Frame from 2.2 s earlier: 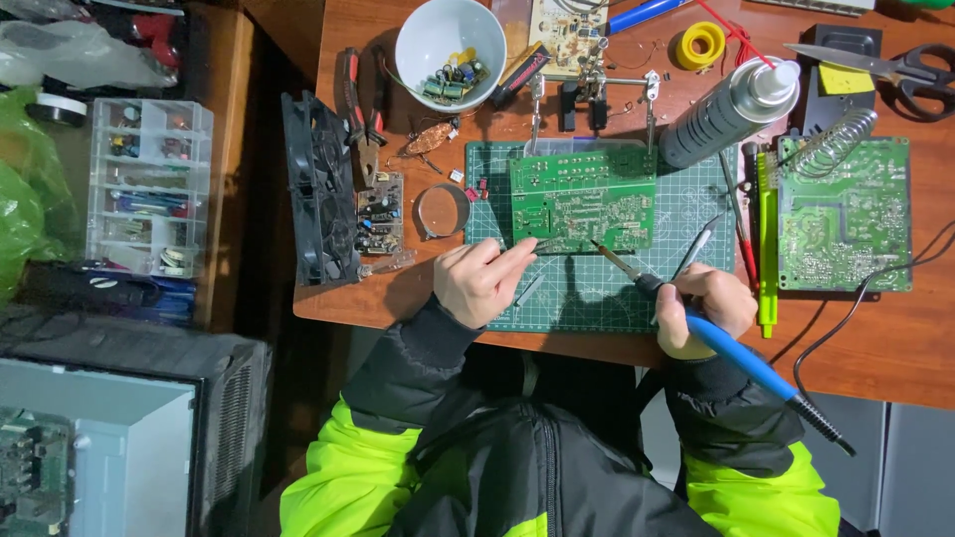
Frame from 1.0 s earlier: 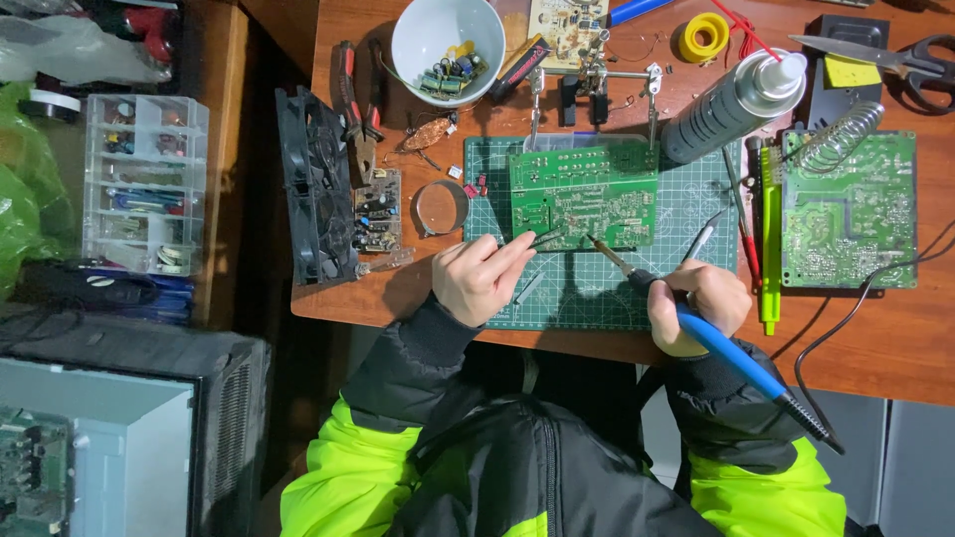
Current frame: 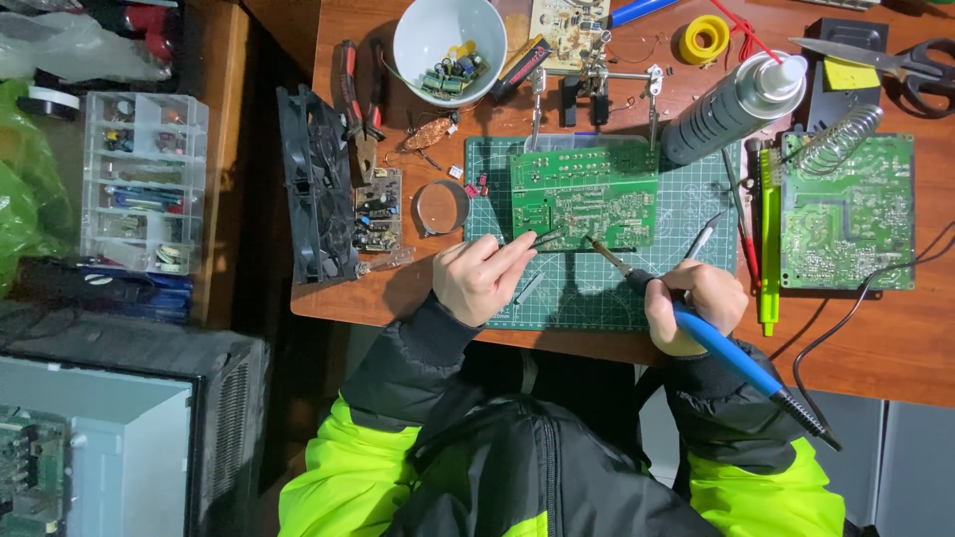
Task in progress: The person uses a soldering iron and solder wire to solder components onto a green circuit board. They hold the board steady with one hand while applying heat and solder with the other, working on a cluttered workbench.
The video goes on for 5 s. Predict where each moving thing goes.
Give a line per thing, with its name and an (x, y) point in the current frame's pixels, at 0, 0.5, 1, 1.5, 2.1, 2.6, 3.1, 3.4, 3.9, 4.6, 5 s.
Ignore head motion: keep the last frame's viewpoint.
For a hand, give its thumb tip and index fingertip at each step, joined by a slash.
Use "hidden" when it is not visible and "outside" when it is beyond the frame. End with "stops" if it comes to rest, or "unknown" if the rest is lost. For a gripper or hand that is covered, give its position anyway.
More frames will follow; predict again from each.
blue-handled soldering iron: (701, 330) (702, 328) (703, 328) (715, 323) (717, 310) (717, 310) (717, 311) (717, 310) (716, 311) (701, 329) (703, 332)
right hand: (655, 273)/(660, 291) (657, 272)/(659, 289) (655, 272)/(658, 291) (676, 268)/(677, 289) (678, 251)/(679, 274) (677, 253)/(678, 273) (678, 255)/(679, 277) (676, 255)/(679, 277) (676, 255)/(676, 275) (658, 274)/(661, 290) (661, 273)/(666, 294)

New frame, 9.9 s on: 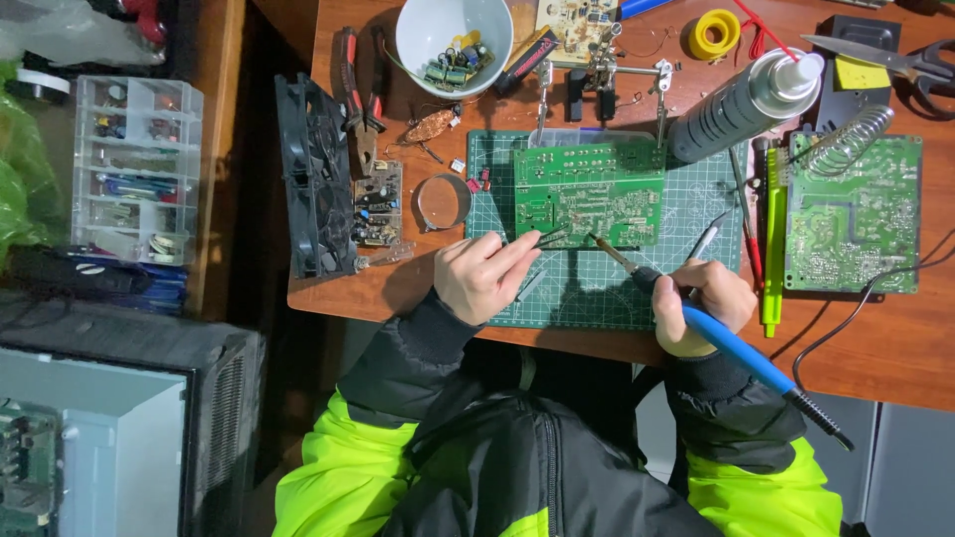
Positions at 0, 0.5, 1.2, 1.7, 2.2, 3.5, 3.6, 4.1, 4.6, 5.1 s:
blue-handled soldering iron: (710, 328) (733, 309) (719, 316) (712, 318) (713, 319) stops
right hand: (670, 270)/(670, 290) (689, 264)/(684, 269) (671, 271)/(677, 273) (662, 268)/(668, 274) (664, 266)/(667, 277) (667, 270)/(671, 285) stops

